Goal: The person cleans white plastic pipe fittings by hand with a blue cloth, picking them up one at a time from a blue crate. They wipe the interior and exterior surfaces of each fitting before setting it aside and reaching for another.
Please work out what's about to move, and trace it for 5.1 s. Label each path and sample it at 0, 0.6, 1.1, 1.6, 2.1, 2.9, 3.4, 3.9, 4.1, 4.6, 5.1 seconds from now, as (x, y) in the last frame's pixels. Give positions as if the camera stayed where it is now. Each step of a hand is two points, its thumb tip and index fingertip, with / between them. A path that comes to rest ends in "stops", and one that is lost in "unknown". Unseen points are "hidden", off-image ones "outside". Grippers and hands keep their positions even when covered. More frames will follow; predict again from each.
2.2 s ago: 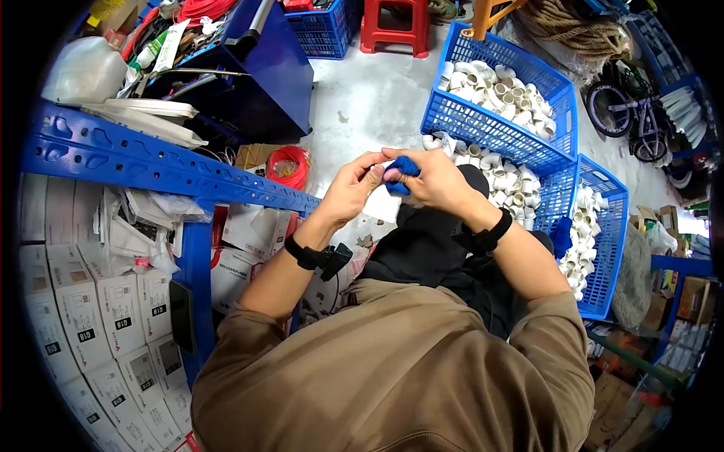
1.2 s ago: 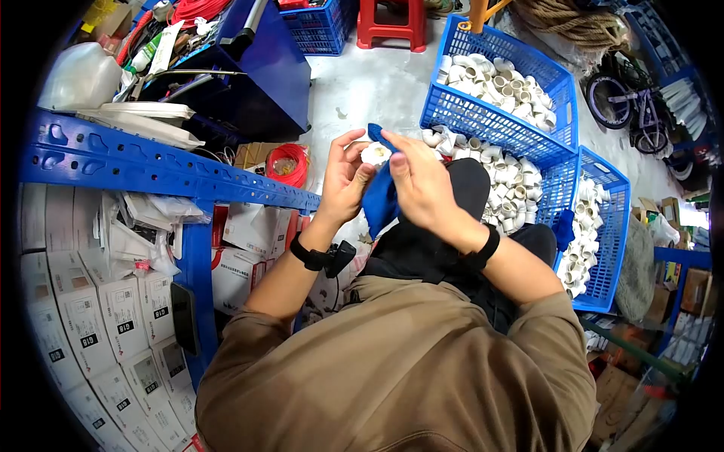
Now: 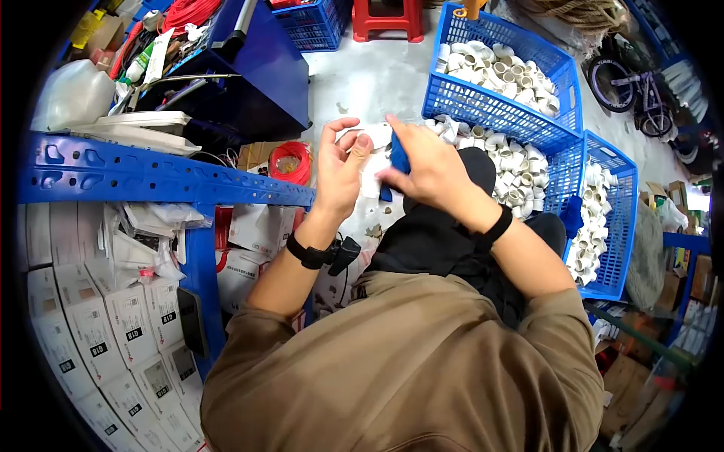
blue cloth: (397, 158) (352, 118) (378, 152) (349, 136) (361, 100) (366, 138) (334, 130) (349, 127) (360, 124) (399, 130) (402, 113)
white curved pipe fitting: (374, 156) (329, 167) (338, 161) (324, 136) (319, 163) (325, 165) (310, 155) (314, 141) (329, 150) (354, 139) (361, 158)
left hand: (366, 133)/(358, 120) (309, 136)/(315, 136) (323, 145)/(312, 125) (335, 134)/(301, 124) (321, 157)/(306, 137) (327, 167)/(304, 145) (283, 145)/(276, 134) (310, 131)/(296, 128) (314, 131)/(304, 124) (315, 142)/(306, 120) (341, 141)/(350, 131)
right hand: (379, 171)/(393, 115) (344, 192)/(328, 145) (365, 106)/(357, 138) (355, 145)/(341, 121) (384, 115)/(373, 100) (374, 125)/(359, 117) (352, 146)/(344, 135) (338, 188)/(334, 167) (350, 157)/(352, 133) (382, 117)/(365, 115) (412, 127)/(400, 84)

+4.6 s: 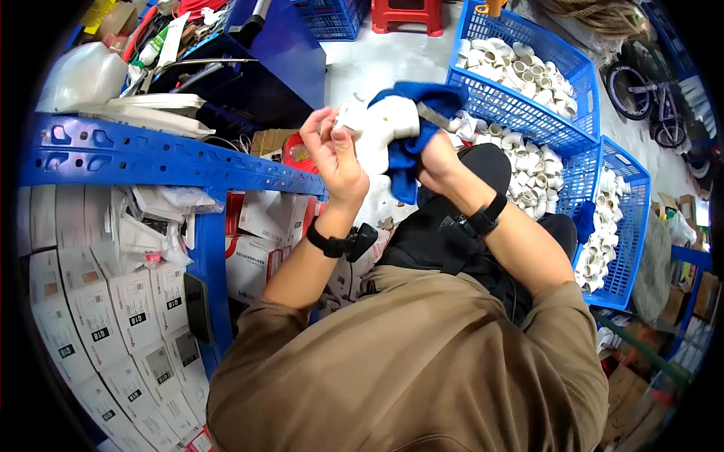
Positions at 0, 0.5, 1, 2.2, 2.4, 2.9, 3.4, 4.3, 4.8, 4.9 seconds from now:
blue cloth: (422, 122) (427, 105) (402, 123) (398, 156) (415, 117) (415, 104) (376, 144) (377, 119) (406, 110) (402, 119)
white curved pipe fitting: (377, 129) (382, 148) (367, 125) (352, 109) (366, 113) (364, 107) (349, 133) (347, 148) (353, 141) (350, 146)
left hand: (336, 129)/(327, 107) (363, 129)/(372, 121) (356, 111)/(374, 122) (312, 115)/(352, 124) (334, 117)/(359, 125) (329, 114)/(372, 118) (323, 122)/(365, 111) (318, 135)/(338, 126) stops
right hand: (405, 108)/(388, 105) (436, 120)/(426, 75) (409, 181)/(386, 177) (406, 146)/(408, 130) (419, 128)/(416, 101) (424, 94)/(402, 95) (395, 170)/(379, 126) (373, 139)/(379, 108) (404, 121)/(409, 90) (398, 139)/(401, 104)

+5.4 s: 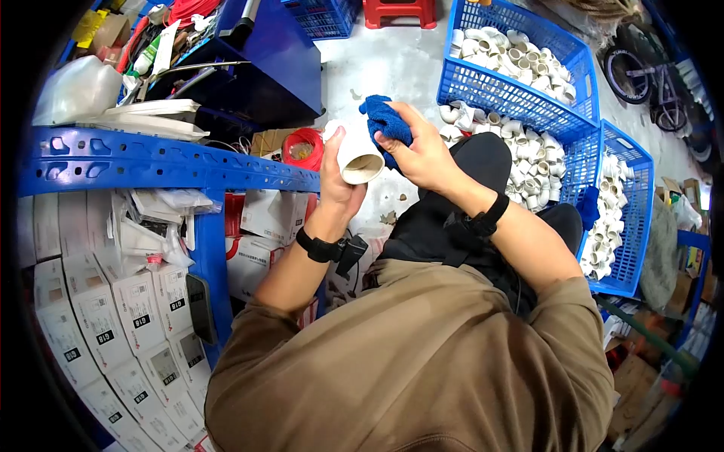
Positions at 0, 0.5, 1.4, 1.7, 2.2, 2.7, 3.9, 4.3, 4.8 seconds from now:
blue cloth: (386, 124) (409, 120) (420, 127) (412, 161) (432, 175) (416, 157) (421, 158) (454, 142) (420, 118)
white curved pipe fitting: (358, 148) (359, 137) (386, 159) (390, 170) (397, 175) (380, 156) (385, 152) (401, 146) (391, 137)
left hand: (333, 126)/(356, 118) (327, 120)/(351, 111) (375, 134)/(386, 127) (371, 153)/(394, 159) (389, 179)/(402, 152) (347, 129)/(389, 139) (356, 123)/(399, 135) (347, 124)/(404, 131) (371, 110)/(414, 118)
right hand: (374, 136)/(379, 109) (412, 108)/(413, 100) (412, 115)/(421, 109) (393, 179)/(405, 146) (408, 191)/(409, 162) (408, 135)/(395, 134) (408, 180)/(416, 130) (464, 104)/(431, 109) (410, 155)/(417, 118)

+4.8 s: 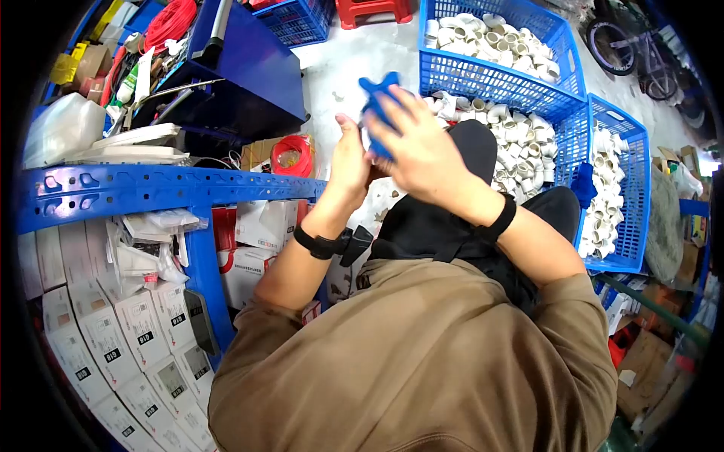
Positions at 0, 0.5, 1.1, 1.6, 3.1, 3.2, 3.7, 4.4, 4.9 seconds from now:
blue cloth: (380, 113) (415, 141) (430, 138) (398, 101) (472, 92) (477, 93) (492, 100) (483, 99) (456, 113)
white curved pipe fitting: (366, 136) (384, 105) (387, 116) (374, 136) (396, 193) (396, 193) (396, 193) (396, 193) (389, 181)
left hand: (333, 113)/(381, 114) (340, 108)/(395, 85) (366, 102)/(376, 104) (347, 118)/(340, 120) (350, 167)/(361, 175) (363, 167)/(367, 174) (398, 197)/(389, 195) (391, 201)/(389, 202) (390, 179)/(375, 182)
right hand: (374, 152)/(376, 114) (400, 159)/(413, 116) (439, 88)/(432, 94) (392, 97)/(389, 79) (485, 73)/(483, 61) (497, 80)/(497, 64) (509, 88)/(518, 77) (494, 90)/(505, 78) (465, 128)/(466, 106)

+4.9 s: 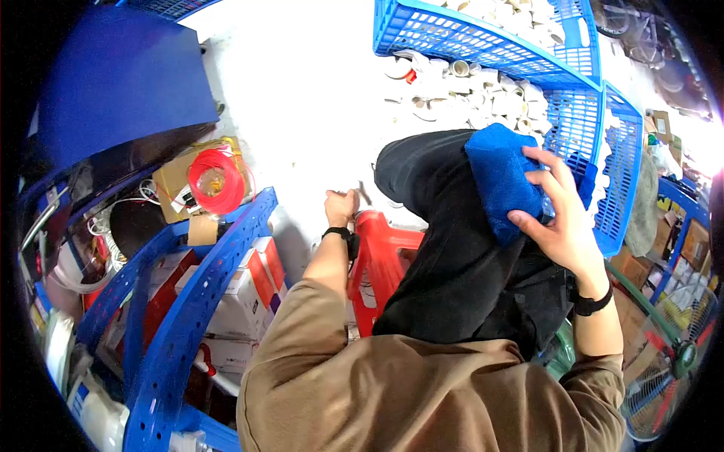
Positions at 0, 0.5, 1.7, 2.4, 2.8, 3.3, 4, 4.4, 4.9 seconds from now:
blue cloth: (505, 179) (383, 347) (422, 433) (436, 416) (432, 441) outside (329, 386) outside (368, 426)
white curved pipe fitting: (352, 190) (366, 329) (389, 450) (313, 392) (343, 438) outside (172, 417) (198, 377) (188, 430)
left hand: (353, 187)/(332, 189) (364, 299)/(330, 249) (374, 440)/(304, 414) (249, 398)/(229, 351) (298, 445)/(263, 382) (395, 417)/(340, 421) (193, 399)/(172, 391) (219, 366)/(191, 366) (210, 411)/(190, 400)
right hand: (518, 213)/(528, 175) (420, 326)/(385, 328) (441, 417)/(413, 442) (424, 423)/(431, 415) (446, 451)/(419, 432) (460, 434)/outside (357, 380)/(363, 369) outside (350, 437)/outside

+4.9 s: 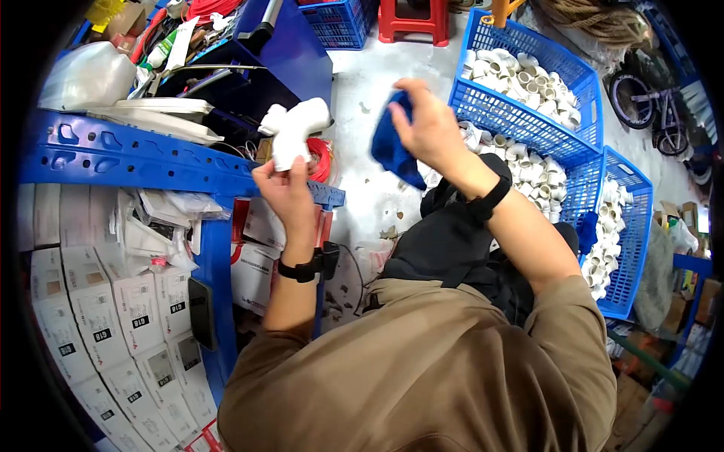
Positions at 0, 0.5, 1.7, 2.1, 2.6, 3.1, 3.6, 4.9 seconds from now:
blue cloth: (394, 141) (366, 114) (421, 144) (428, 149) (428, 154) (415, 172) (444, 225) (441, 148)
white curved pipe fitting: (293, 130) (290, 141) (378, 143) (386, 156) (394, 148) (398, 206) (416, 201) (414, 156)
left hand: (296, 153)/(279, 155) (296, 164)/(276, 164) (356, 168)/(349, 146) (377, 168)/(367, 154) (352, 152)/(375, 159) (400, 188)/(382, 166) (414, 215)/(395, 172) (400, 144)/(404, 157)
right hand: (396, 105)/(399, 81) (369, 111)/(369, 103) (396, 160)/(418, 120) (418, 158)/(435, 107) (421, 168)/(430, 136) (415, 206)/(402, 163) (442, 154)/(414, 170) (448, 152)/(446, 128)

